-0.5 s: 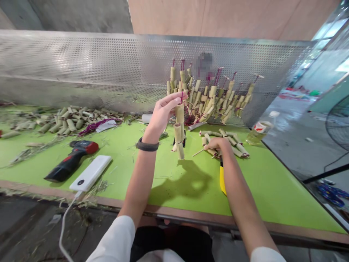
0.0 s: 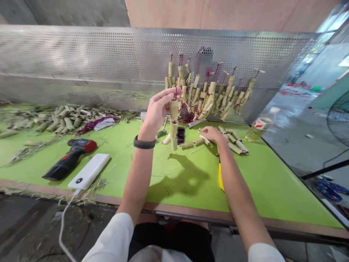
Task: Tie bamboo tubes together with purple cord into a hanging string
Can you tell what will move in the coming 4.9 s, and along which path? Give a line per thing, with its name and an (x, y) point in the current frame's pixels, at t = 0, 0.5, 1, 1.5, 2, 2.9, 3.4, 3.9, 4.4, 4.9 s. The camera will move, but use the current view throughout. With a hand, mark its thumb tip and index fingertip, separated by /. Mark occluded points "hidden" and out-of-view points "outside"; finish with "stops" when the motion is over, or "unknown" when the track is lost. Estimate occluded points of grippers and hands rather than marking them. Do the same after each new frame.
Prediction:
branched bamboo tube string on purple cord: (174, 127) (175, 128) (175, 129) (182, 132) (188, 134) (188, 135) (186, 138) (188, 139) stops
short chain of bamboo tubes: (200, 141) (198, 144) (202, 122) (205, 112) (208, 111) (207, 112) (205, 112) (205, 113) (205, 112) (208, 113)
left hand: (175, 92)/(180, 91) (177, 93)/(181, 92) (181, 96)/(184, 94) (192, 106)/(194, 102) (203, 114)/(204, 111) (202, 113)/(203, 112) (202, 113)/(199, 113) stops
right hand: (199, 137)/(201, 138) (196, 142)/(201, 143) (207, 103)/(207, 107) (224, 89)/(210, 97) (219, 92)/(207, 99) (220, 87)/(206, 95) (216, 89)/(202, 99) (216, 88)/(201, 99) (216, 88)/(203, 99) (218, 89)/(206, 97)

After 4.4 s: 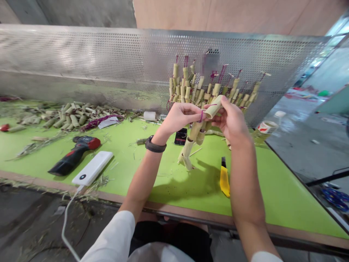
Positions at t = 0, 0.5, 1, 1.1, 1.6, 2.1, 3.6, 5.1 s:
branched bamboo tube string on purple cord: (190, 140) (192, 140) (191, 141) (191, 141) (191, 139) (189, 139) (188, 138) (176, 139)
short chain of bamboo tubes: (209, 114) (212, 115) (214, 114) (213, 114) (210, 114) (206, 117) (206, 117) (225, 122)
left hand: (207, 116)/(203, 117) (206, 116)/(203, 117) (206, 116)/(203, 117) (205, 116)/(203, 117) (204, 113)/(202, 114) (201, 111)/(200, 112) (202, 111)/(199, 112) (180, 86)/(181, 88)
right hand: (221, 91)/(207, 101) (223, 92)/(211, 99) (225, 91)/(214, 97) (226, 91)/(214, 97) (216, 100)/(217, 94) (202, 116)/(203, 103) (203, 116)/(202, 99) (221, 110)/(223, 105)

